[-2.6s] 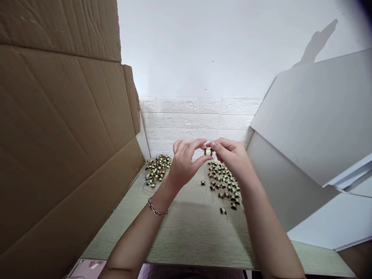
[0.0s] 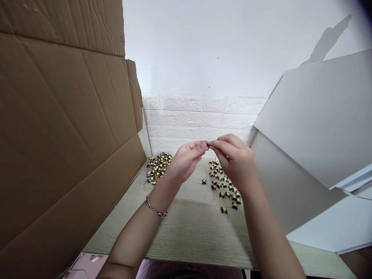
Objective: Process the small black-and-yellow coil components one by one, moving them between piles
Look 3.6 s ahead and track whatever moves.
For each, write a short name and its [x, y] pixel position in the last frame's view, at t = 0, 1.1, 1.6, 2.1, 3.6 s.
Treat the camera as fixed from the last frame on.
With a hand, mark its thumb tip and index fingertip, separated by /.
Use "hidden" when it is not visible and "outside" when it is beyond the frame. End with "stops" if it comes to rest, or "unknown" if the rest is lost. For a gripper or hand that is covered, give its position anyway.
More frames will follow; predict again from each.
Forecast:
small black-and-yellow coil: [208, 146] [203, 143] [206, 143] [207, 143] [216, 141]
left hand: [207, 143]/[212, 143] [199, 138]/[206, 143] [201, 140]/[211, 147] [202, 140]/[213, 148] [214, 151]/[214, 162]
right hand: [215, 147]/[207, 146] [205, 150]/[205, 140] [206, 150]/[203, 147] [209, 148]/[206, 149] [219, 131]/[216, 142]

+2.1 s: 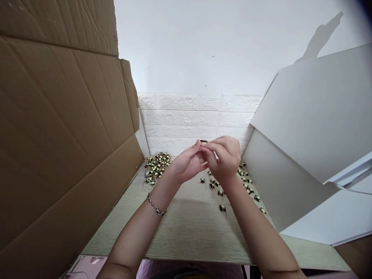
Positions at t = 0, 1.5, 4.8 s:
small black-and-yellow coil: [203, 142] [212, 140] hidden
left hand: [198, 139]/[209, 147] [210, 150]/[211, 160] unknown
right hand: [205, 147]/[202, 148] [215, 129]/[212, 140] [170, 166]/[174, 167]

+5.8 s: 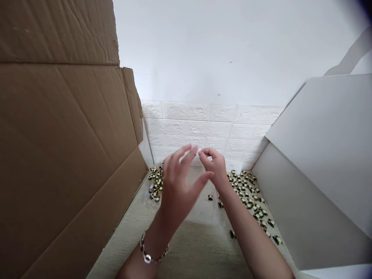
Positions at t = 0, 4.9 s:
left hand: [211, 177]/[199, 151] [204, 198]/[195, 185]
right hand: [202, 151]/[200, 155] [244, 275]/[259, 256]

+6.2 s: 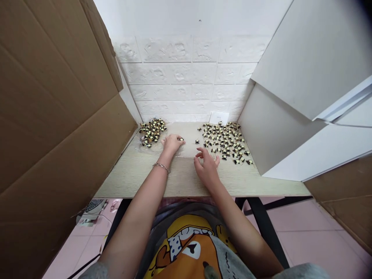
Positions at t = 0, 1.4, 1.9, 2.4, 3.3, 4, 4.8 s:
small black-and-yellow coil: [181, 139] [192, 128] [185, 111] [173, 109] [183, 120] [175, 117] [178, 119]
left hand: [185, 142]/[182, 139] [194, 129]/[193, 124] [190, 115]/[187, 109] [182, 112]/[177, 104] [189, 122]/[187, 115] [182, 120]/[178, 112] [185, 123]/[181, 115]

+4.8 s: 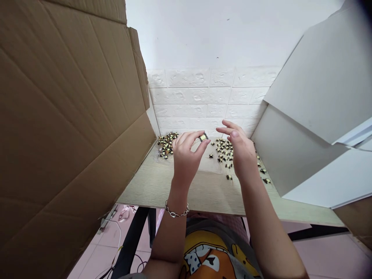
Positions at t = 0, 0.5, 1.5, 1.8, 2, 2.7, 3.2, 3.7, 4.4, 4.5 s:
right hand: [234, 130]/[217, 129] [234, 133]/[217, 132] [218, 142]/[214, 143] [227, 137]/[219, 134] [216, 136]/[214, 134] [217, 132]/[215, 132] [218, 133]/[216, 133] [219, 136]/[216, 135] [219, 133]/[215, 136] [219, 132]/[214, 137]

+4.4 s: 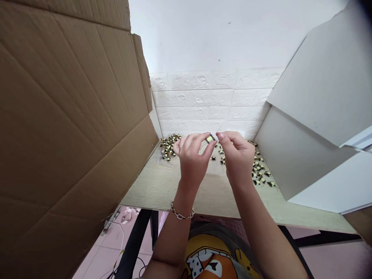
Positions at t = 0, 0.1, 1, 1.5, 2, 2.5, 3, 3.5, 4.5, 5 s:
left hand: [215, 141]/[212, 136] [215, 141]/[211, 135] [215, 142]/[212, 137] [216, 141]/[214, 137] [215, 140]/[212, 135] [216, 143]/[213, 137] [217, 143]/[213, 138] [213, 144]/[212, 139] [214, 143]/[204, 130] [217, 144]/[209, 131]
right hand: [221, 136]/[217, 139] [221, 136]/[216, 140] [222, 134]/[219, 142] [215, 137]/[215, 140] [216, 138]/[214, 141] [221, 130]/[218, 135] [223, 131]/[221, 139] [212, 137]/[211, 140] [219, 138]/[209, 133] [216, 140]/[210, 136]

